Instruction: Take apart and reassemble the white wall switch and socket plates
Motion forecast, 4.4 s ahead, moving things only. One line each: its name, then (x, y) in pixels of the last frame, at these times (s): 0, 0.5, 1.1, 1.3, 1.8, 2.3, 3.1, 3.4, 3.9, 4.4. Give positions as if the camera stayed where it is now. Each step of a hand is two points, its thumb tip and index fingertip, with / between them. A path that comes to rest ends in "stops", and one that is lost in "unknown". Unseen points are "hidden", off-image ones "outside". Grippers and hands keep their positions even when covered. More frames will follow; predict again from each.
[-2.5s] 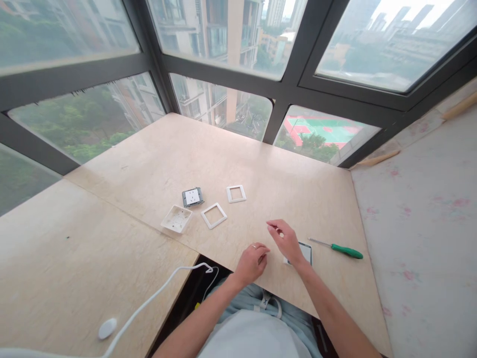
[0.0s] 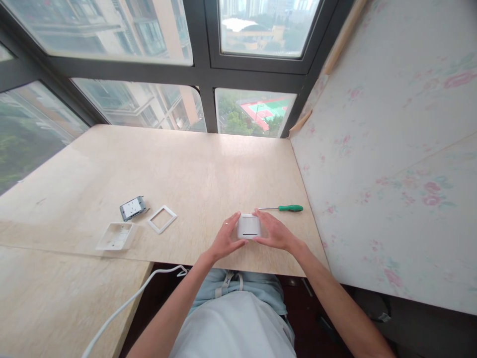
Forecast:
white socket faceplate with small opening: (249, 226) (248, 225) (248, 223) (237, 212) (203, 202) (183, 193) (179, 193) stops
thin white switch frame: (162, 219) (162, 219) (162, 219) (162, 219) (162, 219) (161, 219) (170, 211) (238, 219) (250, 226) (250, 223)
left hand: (247, 241)/(241, 213) (246, 238)/(241, 212) (245, 236)/(239, 211) (236, 227)/(225, 203) (206, 217)/(187, 198) (167, 226)/(166, 219) (173, 222)/(178, 220) (231, 231)/(239, 230) (247, 241)/(245, 216) (247, 238)/(243, 210)
right hand: (254, 238)/(253, 209) (253, 238)/(253, 209) (253, 236)/(252, 208) (248, 227)/(249, 198) (216, 209)/(214, 196) (190, 192)/(192, 191) (218, 213)/(217, 210) (249, 219)/(248, 212) (260, 225)/(259, 218) (258, 229)/(262, 210)

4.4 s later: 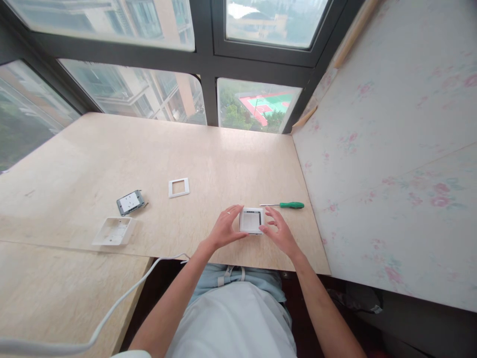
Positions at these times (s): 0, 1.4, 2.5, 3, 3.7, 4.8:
thin white switch frame: (252, 220) (250, 222) (251, 221) (250, 222) (251, 222) (257, 230)
right hand: (261, 225)/(265, 206) (259, 234)/(254, 211) (259, 234)/(254, 211) (257, 235)/(261, 208) (259, 234)/(260, 213) (270, 225)/(267, 210)

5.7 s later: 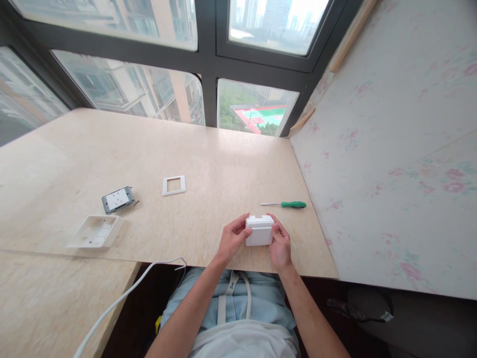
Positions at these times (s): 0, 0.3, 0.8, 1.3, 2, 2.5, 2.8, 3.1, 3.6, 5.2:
thin white switch frame: (259, 233) (257, 229) (259, 229) (258, 229) (270, 232) (284, 230) (295, 231) (310, 226) (315, 222) (318, 225)
white rocker switch in back box: (259, 231) (257, 228) (259, 228) (258, 228) (269, 232) (283, 232) (294, 232) (308, 226) (314, 223) (316, 226)
left hand: (252, 228)/(249, 214) (251, 221)/(248, 210) (253, 221)/(250, 212) (251, 217)/(248, 209) (274, 253)/(262, 217) (283, 249)/(273, 217) (293, 248)/(285, 215) (307, 240)/(302, 213) (308, 238)/(303, 208) (185, 240)/(189, 233)
right hand: (273, 222)/(268, 215) (272, 218)/(266, 212) (272, 219)/(267, 214) (272, 217)/(266, 214) (279, 221)/(270, 223) (299, 232)/(294, 224) (312, 233)/(306, 225) (324, 246)/(325, 234) (309, 248)/(313, 236) (110, 251)/(104, 217)

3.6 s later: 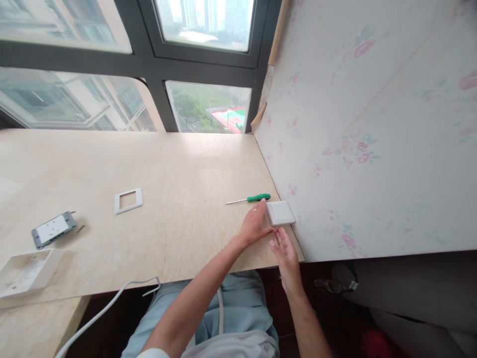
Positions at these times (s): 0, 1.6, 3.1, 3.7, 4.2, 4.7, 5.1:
white open back box: (27, 273) (27, 273) (208, 233) stops
left hand: (274, 229)/(266, 200) (143, 260)/(147, 251) (204, 250)/(194, 224) (198, 250)/(191, 222) (125, 214)/(125, 207) (83, 226)/(47, 203) (57, 250)/(32, 212)
right hand: (272, 239)/(279, 226) (39, 295)/(27, 257) (208, 250)/(222, 226) (212, 247)/(218, 221) (214, 245)/(218, 224) stops

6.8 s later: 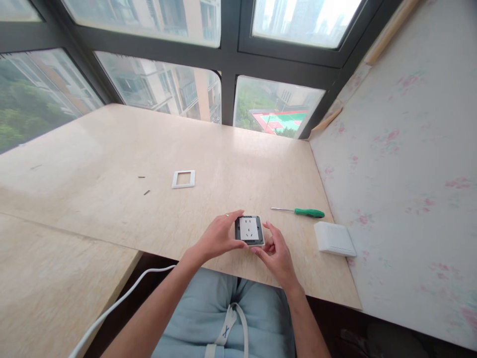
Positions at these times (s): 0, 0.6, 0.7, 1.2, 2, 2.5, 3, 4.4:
white open back box: (252, 244) (251, 244) (250, 245) (250, 251) (250, 253) (251, 253) (253, 252) (257, 255)
socket module with grey frame: (249, 230) (250, 230) (250, 230) (251, 236) (251, 237) (252, 238) (255, 238) (253, 242)
small metal screw: (147, 192) (147, 192) (147, 192) (147, 192) (147, 192) (147, 192) (147, 192) (163, 193)
left hand: (246, 246)/(246, 212) (247, 249)/(246, 214) (245, 249)/(246, 215) (247, 259)/(247, 217) (247, 252)/(246, 218) (247, 252)/(245, 218) (248, 261)/(244, 216) unknown
right hand: (254, 246)/(265, 223) (255, 245)/(260, 225) (255, 246)/(260, 225) (254, 254)/(260, 226) (255, 254)/(260, 227) (256, 253)/(261, 227) (263, 247)/(270, 218) (165, 194)/(165, 196)

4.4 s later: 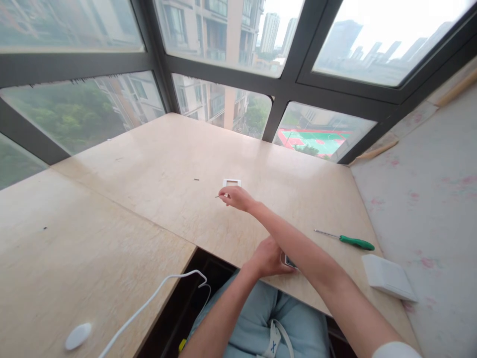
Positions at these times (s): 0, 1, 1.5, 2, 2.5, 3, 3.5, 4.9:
small metal screw: (218, 196) (318, 249) (313, 251) stops
green-handled screwdriver: (346, 240) (346, 240) (346, 240) (346, 240) (346, 240) (346, 240) (345, 237) (363, 247)
right hand: (222, 197)/(220, 199) (322, 256)/(318, 251) (318, 256)/(312, 252) (321, 260)/(314, 251) (318, 262)/(312, 253) (344, 254)/(339, 243) (355, 244)/(350, 238) (363, 255)/(375, 235)

